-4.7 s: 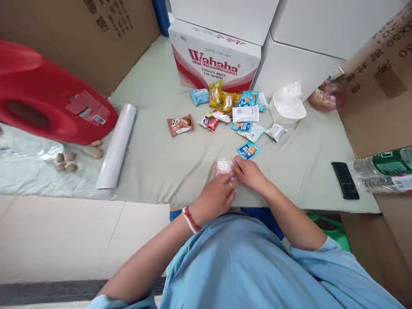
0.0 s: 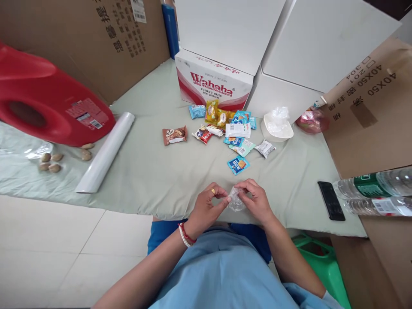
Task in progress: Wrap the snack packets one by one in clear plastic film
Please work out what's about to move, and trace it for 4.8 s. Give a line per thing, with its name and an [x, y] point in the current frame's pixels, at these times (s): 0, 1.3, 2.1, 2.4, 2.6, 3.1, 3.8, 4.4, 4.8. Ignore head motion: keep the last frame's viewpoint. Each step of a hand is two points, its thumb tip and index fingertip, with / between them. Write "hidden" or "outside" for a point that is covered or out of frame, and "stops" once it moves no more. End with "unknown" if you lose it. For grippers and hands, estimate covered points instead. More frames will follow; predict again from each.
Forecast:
clear plastic film sheet: [235, 199] [236, 195] [238, 192] [230, 194] [234, 191] [223, 197] [226, 191] [219, 185] [213, 196]
left hand: [230, 195]/[227, 198] [224, 189]/[222, 198] [212, 183]/[209, 183] [227, 193]/[221, 193] [209, 188]/[204, 190] [197, 192]/[188, 172] [207, 171]/[206, 183] [198, 162]/[198, 168] [185, 187]/[178, 181]
right hand: [237, 193]/[234, 187] [246, 188]/[243, 188] [251, 184]/[248, 188] [240, 188]/[235, 192] [259, 180]/[254, 185] [258, 185]/[257, 189] [267, 185]/[267, 184] [249, 192]/[243, 193] [252, 199]/[245, 197]

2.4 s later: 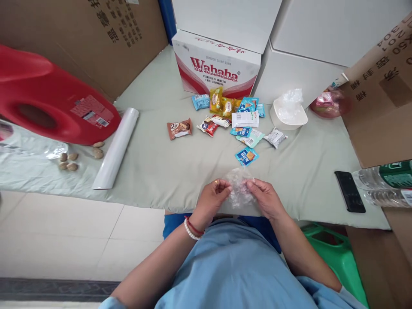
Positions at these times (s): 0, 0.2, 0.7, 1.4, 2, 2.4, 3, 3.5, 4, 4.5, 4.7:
clear plastic film sheet: [239, 188] [242, 184] [231, 191] [234, 185] [227, 179] [220, 190] [228, 202] [222, 191] [229, 188] [231, 189] [226, 188]
left hand: [235, 187]/[229, 187] [217, 183]/[212, 185] [204, 186]/[194, 167] [213, 165]/[213, 177] [204, 156]/[205, 163] [192, 182]/[185, 175] [233, 174]/[223, 178] [197, 149]/[195, 156] [216, 172]/[215, 166] [214, 173]/[215, 159] [213, 177]/[214, 160]
right hand: [249, 181]/[243, 185] [270, 173]/[264, 177] [267, 178]/[266, 182] [278, 178]/[277, 176] [258, 185]/[252, 186] [261, 192]/[254, 190] [254, 188]/[252, 186] [258, 179]/[261, 170] [259, 173]/[262, 167] [271, 196]/[270, 192] [256, 186]/[252, 178]

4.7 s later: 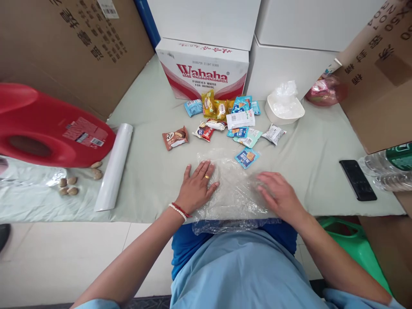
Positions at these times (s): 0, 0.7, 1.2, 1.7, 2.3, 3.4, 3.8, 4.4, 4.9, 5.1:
clear plastic film sheet: [230, 192] [221, 190] [222, 191] [222, 194] [220, 194] [220, 194] [220, 194] [220, 194] [222, 192] [224, 189]
white snack packet: [241, 119] [236, 119] [252, 112] [220, 179] [221, 179] [218, 181] [221, 181] [222, 183] [228, 181] [228, 181]
left hand: [216, 183]/[215, 165] [205, 183]/[203, 163] [206, 183]/[204, 164] [205, 183]/[204, 164] [203, 180]/[204, 163] [203, 180]/[204, 163] [202, 180]/[203, 163] [200, 179]/[201, 164] [190, 234]/[198, 217] [182, 220]/[192, 214]
right hand: [261, 187]/[255, 179] [245, 125]/[241, 112] [252, 124]/[252, 119] [226, 183]/[221, 167] [232, 185]/[225, 172] [224, 190]/[218, 175] [227, 190]/[221, 175] [225, 191]/[220, 174] [261, 229]/[252, 214] [261, 213]/[255, 213]

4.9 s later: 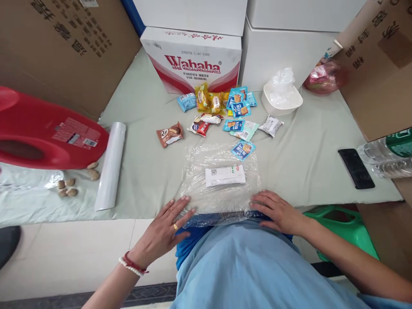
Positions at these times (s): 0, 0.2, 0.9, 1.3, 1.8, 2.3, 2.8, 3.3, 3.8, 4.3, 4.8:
clear plastic film sheet: [221, 186] [223, 184] [221, 168] [215, 165] [220, 176] [218, 176] [227, 174] [231, 175] [216, 173] [223, 180] [232, 175]
white snack packet: [225, 176] [225, 176] [225, 176] [227, 174] [222, 175] [220, 176] [224, 174] [225, 175] [216, 173] [223, 180] [232, 175]
left hand: [190, 228]/[198, 211] [182, 215]/[191, 209] [191, 174]/[194, 168] [223, 180]/[228, 171] [220, 187]/[224, 186] [198, 173]/[192, 175] [224, 183]/[228, 174] [224, 187]/[228, 172] [222, 185]/[226, 179] [219, 176]/[217, 176] [253, 202]/[252, 197]
right hand: [259, 220]/[251, 207] [259, 205]/[253, 205] [252, 150]/[248, 149] [221, 149]/[219, 146] [232, 181]/[220, 179] [227, 192]/[221, 188] [235, 188]/[229, 189] [252, 169]/[252, 170] [226, 171]/[226, 172] [229, 175]/[226, 176] [239, 181]/[238, 178]

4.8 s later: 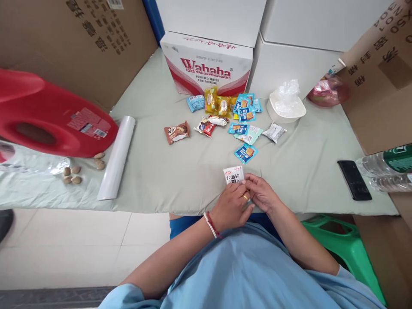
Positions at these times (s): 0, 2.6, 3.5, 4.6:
clear plastic film sheet: [234, 176] [331, 92] stops
white snack packet: [234, 176] [331, 92] stops
clear plastic film sheet: hidden [288, 100] [237, 182] [233, 186]
left hand: [253, 204]/[252, 199] [201, 189]/[205, 186] [230, 192]/[224, 191] [218, 175]/[217, 180]
right hand: [240, 182]/[239, 179] [290, 102]/[290, 107] [248, 182]/[249, 172] [251, 177]/[252, 173]

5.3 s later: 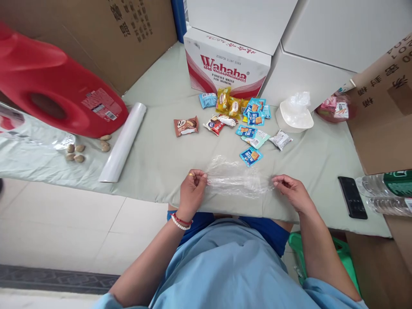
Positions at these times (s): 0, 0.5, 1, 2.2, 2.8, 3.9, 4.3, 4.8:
clear plastic film sheet: [237, 180] [226, 179] [220, 181] [224, 188] [221, 184] [219, 188] [225, 183] [224, 184]
left hand: [208, 173]/[204, 175] [213, 187]/[214, 187] [216, 162]/[213, 168] [224, 197]/[229, 185] [223, 195]/[226, 179] [206, 168]/[210, 155] [203, 160]/[206, 148] [204, 161]/[207, 149]
right hand: [273, 181]/[272, 181] [235, 175]/[231, 169] [237, 181]/[227, 182] [271, 173]/[270, 175] [220, 149]/[222, 151] [243, 175]/[240, 162] [262, 164]/[256, 158] [257, 140]/[257, 135]

